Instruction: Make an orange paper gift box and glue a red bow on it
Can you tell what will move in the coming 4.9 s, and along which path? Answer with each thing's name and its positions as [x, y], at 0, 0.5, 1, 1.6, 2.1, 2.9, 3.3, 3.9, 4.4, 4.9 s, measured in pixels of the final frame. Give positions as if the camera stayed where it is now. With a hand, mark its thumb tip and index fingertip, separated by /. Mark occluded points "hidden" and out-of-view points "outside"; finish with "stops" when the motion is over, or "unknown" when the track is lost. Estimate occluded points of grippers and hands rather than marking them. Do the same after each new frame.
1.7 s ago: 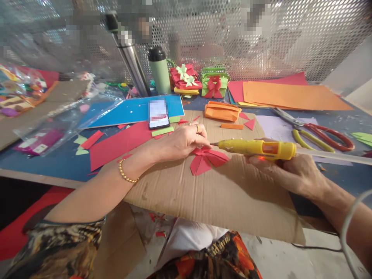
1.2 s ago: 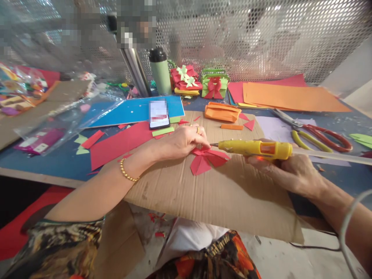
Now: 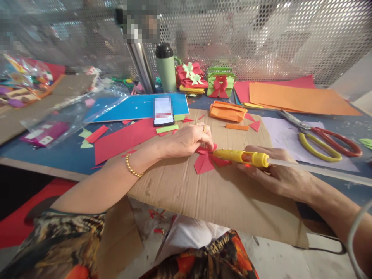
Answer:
left hand: [199, 139]/[207, 150] [207, 140]/[210, 144] [208, 145]/[214, 139] [206, 146]/[215, 137] [202, 126]/[211, 122] [198, 129]/[205, 133] [196, 145]/[199, 142] [194, 144]/[206, 138] stops

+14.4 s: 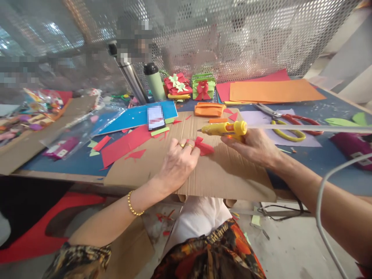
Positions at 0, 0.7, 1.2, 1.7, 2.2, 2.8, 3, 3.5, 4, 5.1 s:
yellow hot glue gun: [226, 129] [224, 130] [225, 130] [219, 130] [212, 130] [210, 133] [210, 133] stops
red paper bow: [203, 146] [195, 154] [189, 152] [189, 152] [190, 149] stops
left hand: [187, 147]/[188, 154] [185, 152]/[184, 155] [179, 168]/[190, 163] [182, 162]/[187, 165] [184, 154]/[189, 157] [180, 148]/[180, 147] [182, 147]/[181, 150] [186, 149]/[184, 151] [184, 150]/[186, 154] [188, 152]/[189, 150]

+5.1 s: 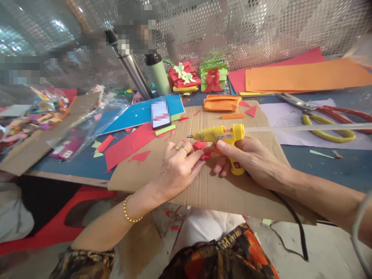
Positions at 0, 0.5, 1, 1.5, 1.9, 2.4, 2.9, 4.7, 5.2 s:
yellow hot glue gun: [224, 136] [225, 135] [224, 136] [224, 136] [224, 136] [240, 137] [232, 145] hidden hidden
left hand: [198, 155]/[199, 152] [198, 154]/[197, 155] [199, 156]/[196, 156] [200, 155]/[197, 156] [200, 156]/[196, 161] [201, 157]/[195, 161] [201, 157]/[194, 161] [184, 151]/[196, 155] [185, 151]/[196, 156]
right hand: [204, 140]/[207, 165] [207, 137]/[208, 159] [204, 140]/[209, 163] [204, 139]/[209, 162] [205, 139]/[210, 162] [227, 147]/[239, 161] [218, 154]/[249, 166] unknown

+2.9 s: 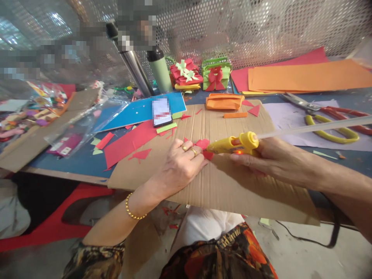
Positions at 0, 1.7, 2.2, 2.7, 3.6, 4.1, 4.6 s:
yellow hot glue gun: [235, 144] hidden hidden [237, 144] [250, 119] [239, 133] [238, 137]
red paper bow: [204, 150] [203, 151] [204, 151] [203, 151] [199, 152] [203, 157] [204, 158]
left hand: [203, 156]/[196, 160] [185, 149]/[198, 154] [187, 150]/[198, 154] [186, 150]/[198, 153] [189, 144]/[191, 142] [196, 143]/[194, 143] [192, 150]/[191, 147]

